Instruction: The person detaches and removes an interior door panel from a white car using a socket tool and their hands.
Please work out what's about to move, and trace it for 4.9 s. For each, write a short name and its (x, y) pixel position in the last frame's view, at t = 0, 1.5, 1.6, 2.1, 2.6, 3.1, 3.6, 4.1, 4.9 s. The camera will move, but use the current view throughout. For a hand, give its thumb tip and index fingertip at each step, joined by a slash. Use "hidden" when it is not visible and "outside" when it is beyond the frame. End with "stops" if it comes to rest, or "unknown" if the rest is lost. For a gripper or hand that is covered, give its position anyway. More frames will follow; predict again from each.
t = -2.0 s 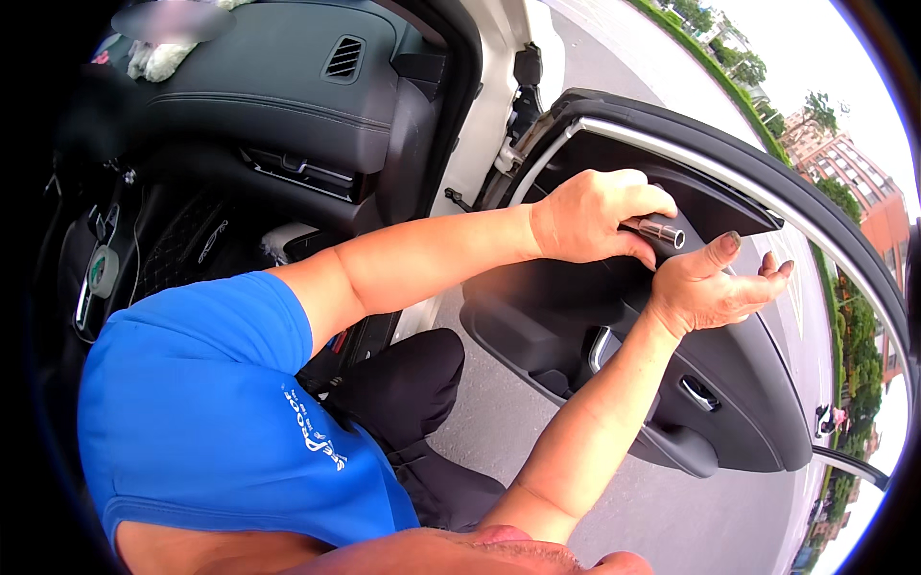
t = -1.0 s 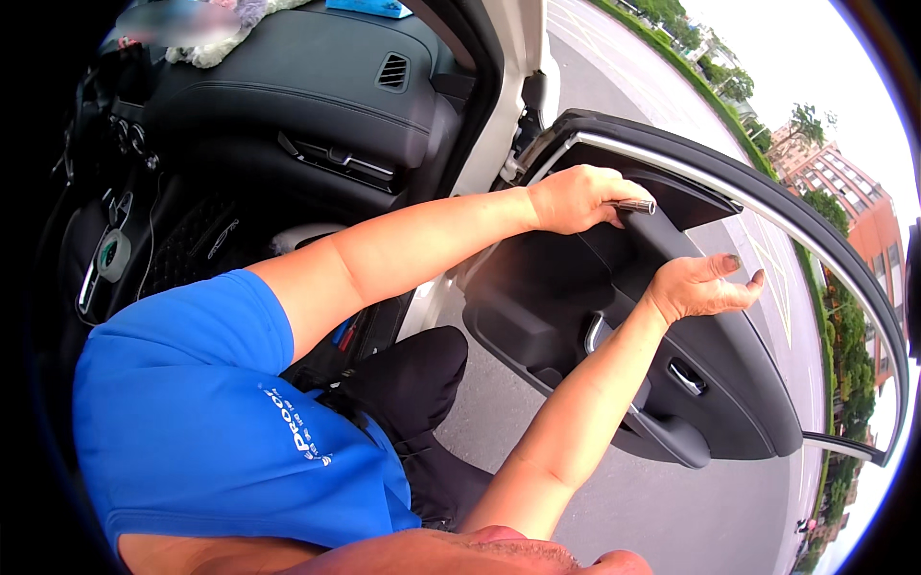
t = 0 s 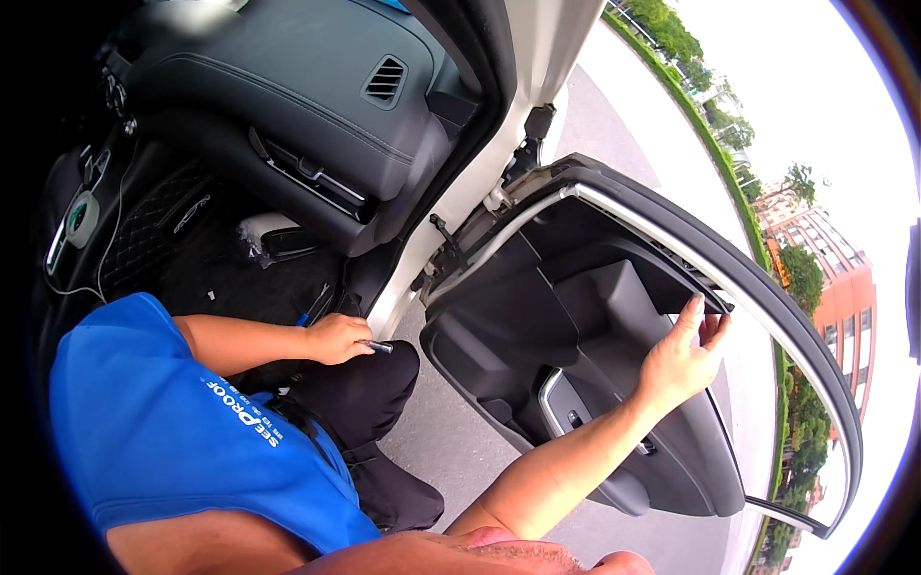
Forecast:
chrome socket wrench: (371, 345) (638, 224) (637, 219) (639, 225) (640, 224) (625, 226) (622, 227) (609, 235) (599, 261)
dark gray interior door panel: (604, 359) (597, 363) (602, 355) (598, 358) (597, 350) (611, 338) (616, 338) (627, 344) (604, 358)
left hand: (371, 354)/(366, 346) (630, 232)/(636, 191) (629, 229)/(636, 187) (632, 232)/(638, 189) (629, 232)/(641, 187) (615, 227)/(643, 184) (607, 230)/(646, 186) (596, 225)/(634, 184) (592, 242)/(610, 215)
right hand: (701, 301)/(719, 312) (680, 273)/(700, 287) (683, 274)/(707, 297) (689, 254)/(670, 268) (627, 326)/(668, 311) (593, 330)/(658, 322) (602, 331)/(658, 327) (594, 341)/(644, 324) (578, 361)/(620, 338)

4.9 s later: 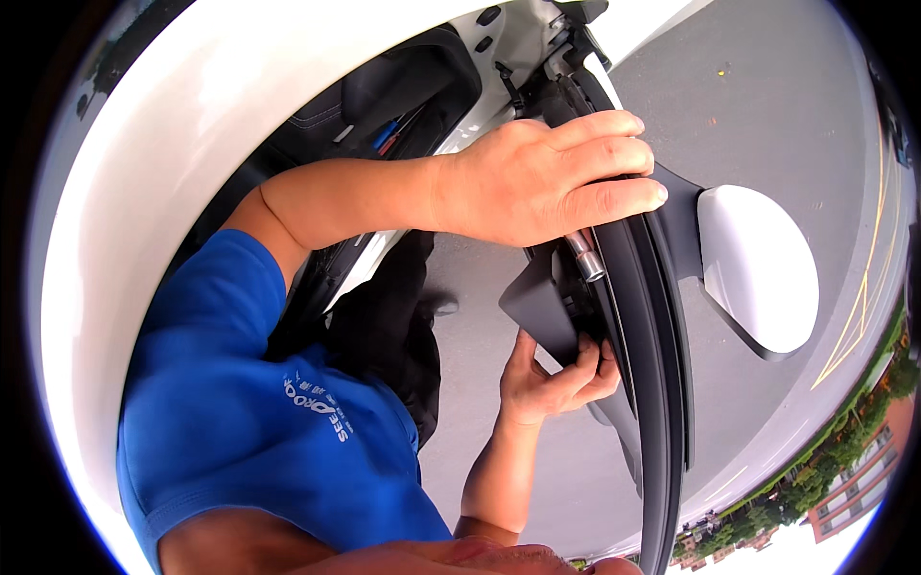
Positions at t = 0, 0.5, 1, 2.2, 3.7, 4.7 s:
chrome socket wrench: (581, 249) (506, 190) (497, 219) (508, 234) (499, 238) (496, 241)
dark gray interior door panel: (561, 338) (545, 285) (569, 272) (576, 269) (570, 266) (569, 274)
left hand: (608, 204)/(653, 182) (523, 174)/(562, 124) (547, 169)/(549, 213) (563, 183)/(560, 235) (552, 182)/(542, 237) (553, 187)/(553, 233)
right hand: (540, 318)/(593, 332) (528, 266)/(573, 270) (551, 250)/(589, 249) (574, 258)/(624, 251) (571, 253)/(604, 248) (575, 289)/(628, 280)

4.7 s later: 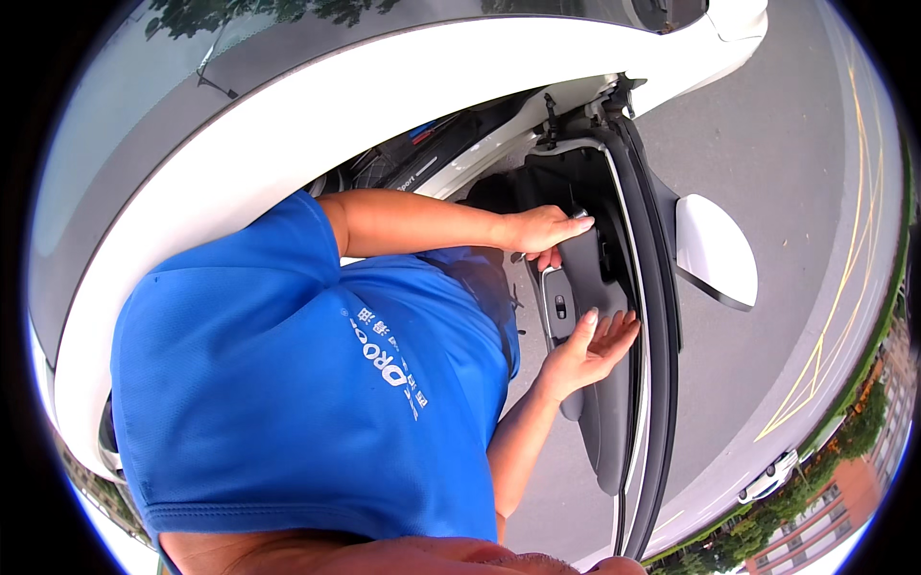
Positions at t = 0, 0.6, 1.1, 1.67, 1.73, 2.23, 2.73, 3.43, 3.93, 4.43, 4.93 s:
chrome socket wrench: (524, 256) (518, 253) (564, 226) (569, 232) (563, 231) (582, 215) (573, 219) (578, 218) (592, 218) (583, 212) (574, 216)
left hand: (591, 219)/(574, 261) (588, 224)/(573, 259) (582, 255)/(548, 262) (583, 262)/(551, 262) (580, 261)/(549, 262) (592, 232)/(579, 240) (585, 236)/(582, 237) (590, 236)/(582, 219) (601, 234)/(589, 221) (595, 226)/(584, 219) (580, 218)/(581, 214)
right hand: (595, 312)/(637, 313) (640, 303)/(653, 303) (629, 305)/(646, 299) (628, 310)/(628, 307) (628, 310)/(627, 307) (632, 308)/(634, 300) (612, 308)/(618, 300) (628, 314)/(638, 305) (647, 309)/(658, 310) (584, 284)/(643, 294) (577, 274)/(637, 278)

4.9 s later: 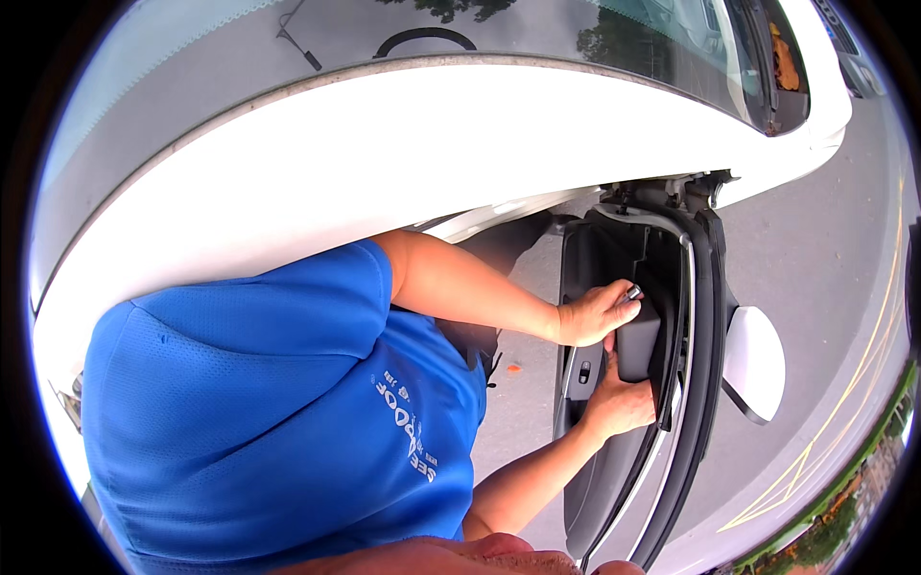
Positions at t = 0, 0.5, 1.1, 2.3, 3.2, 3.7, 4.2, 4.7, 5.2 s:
chrome socket wrench: (630, 295) (635, 278) (648, 282) (643, 273) (659, 284) (674, 300) (677, 306) (676, 281) (674, 288)
dark gray interior door panel: (613, 371) (618, 368) (619, 376) (627, 369) (634, 370) (630, 369) (628, 369) (622, 379) (620, 375)
left hand: (638, 301)/(636, 293) (649, 284)/(630, 307) (662, 296)/(642, 302) (644, 290)/(632, 288) (657, 312)/(674, 258) (657, 319)/(694, 296) (666, 325)/(696, 291) (679, 308)/(676, 270) (675, 312)/(678, 272)
right hand: (615, 351)/(671, 370) (612, 356)/(666, 369) (623, 343)/(671, 361) (631, 336)/(672, 357) (624, 345)/(672, 362) (637, 346)/(666, 364) (639, 350)/(677, 366) (650, 344)/(682, 360) (680, 344)/(691, 360)

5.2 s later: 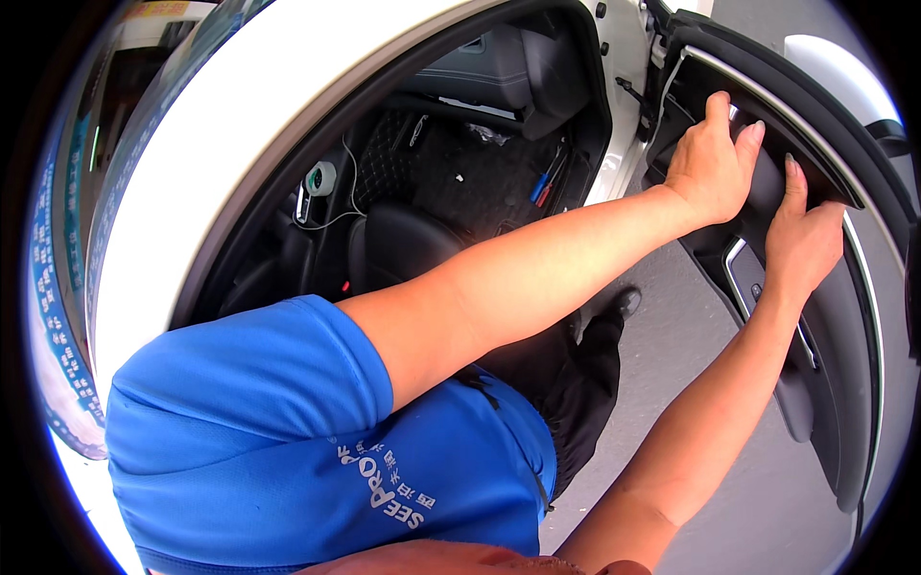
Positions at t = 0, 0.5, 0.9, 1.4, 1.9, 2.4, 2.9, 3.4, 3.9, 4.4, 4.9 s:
chrome socket wrench: (731, 114) (721, 122) (726, 129) (741, 128) (736, 128) (719, 136) (733, 121) (746, 162) (719, 129) (630, 254) (556, 282)
dark gray interior door panel: (777, 259) (789, 260) (790, 247) (795, 240) (792, 236) (788, 235) (790, 216) (798, 216) (794, 249) (787, 282) (783, 290)
left hand: (755, 131)/(720, 99) (744, 136)/(715, 107) (745, 139)/(720, 113) (755, 132)/(729, 118) (749, 135)/(726, 108) (732, 144)/(713, 110) (763, 146)/(722, 108) (762, 170)/(743, 150) (737, 144)/(719, 127) (645, 258)/(626, 266) (570, 286)/(562, 291)
right hand: (793, 159)/(821, 172) (762, 236)/(819, 222) (755, 242)/(824, 222) (855, 252)/(863, 274) (800, 211)/(827, 222) (752, 214)/(813, 219) (820, 236)/(841, 235) (837, 259)/(853, 258) (811, 205)/(827, 218) (714, 208)/(797, 215) (753, 204)/(812, 194)

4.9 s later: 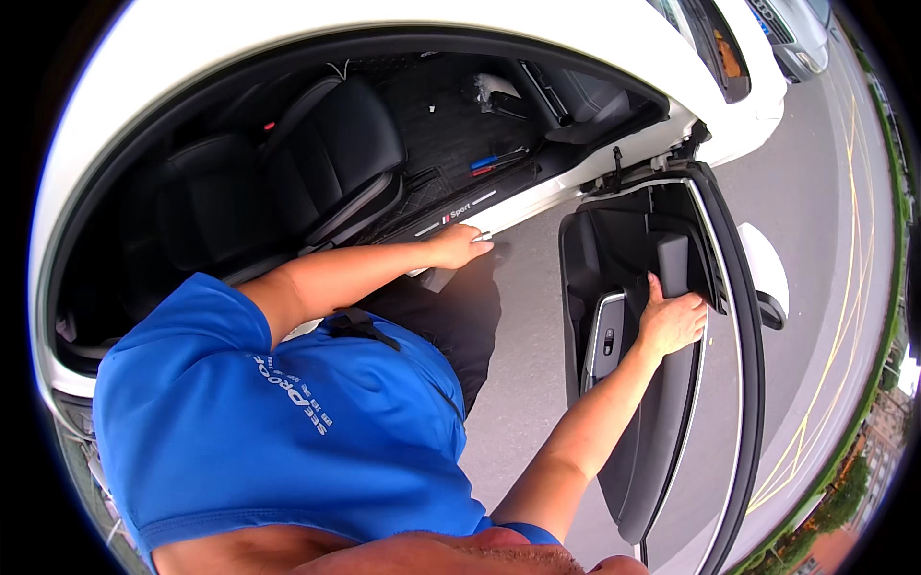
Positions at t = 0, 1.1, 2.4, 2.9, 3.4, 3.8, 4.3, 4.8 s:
chrome socket wrench: (479, 237) (630, 183) (631, 184) (614, 200) (616, 192) (611, 197) (595, 190) (639, 178)
dark gray interior door panel: (642, 338) (646, 318) (651, 307) (651, 300) (644, 298) (642, 294) (641, 301) (653, 304)
left hand: (491, 246)/(475, 247) (643, 187)/(643, 191) (646, 190)/(649, 188) (666, 169)/(646, 191) (654, 180)/(648, 189) (655, 181)/(649, 191) (641, 184)/(635, 191) (651, 186)/(636, 193)
right hand: (654, 279)/(694, 299) (669, 302)/(709, 308) (671, 291)/(693, 295) (659, 290)/(688, 288) (653, 292)/(687, 284) (654, 288)/(685, 285) (656, 283)/(691, 283) (669, 298)/(696, 305)

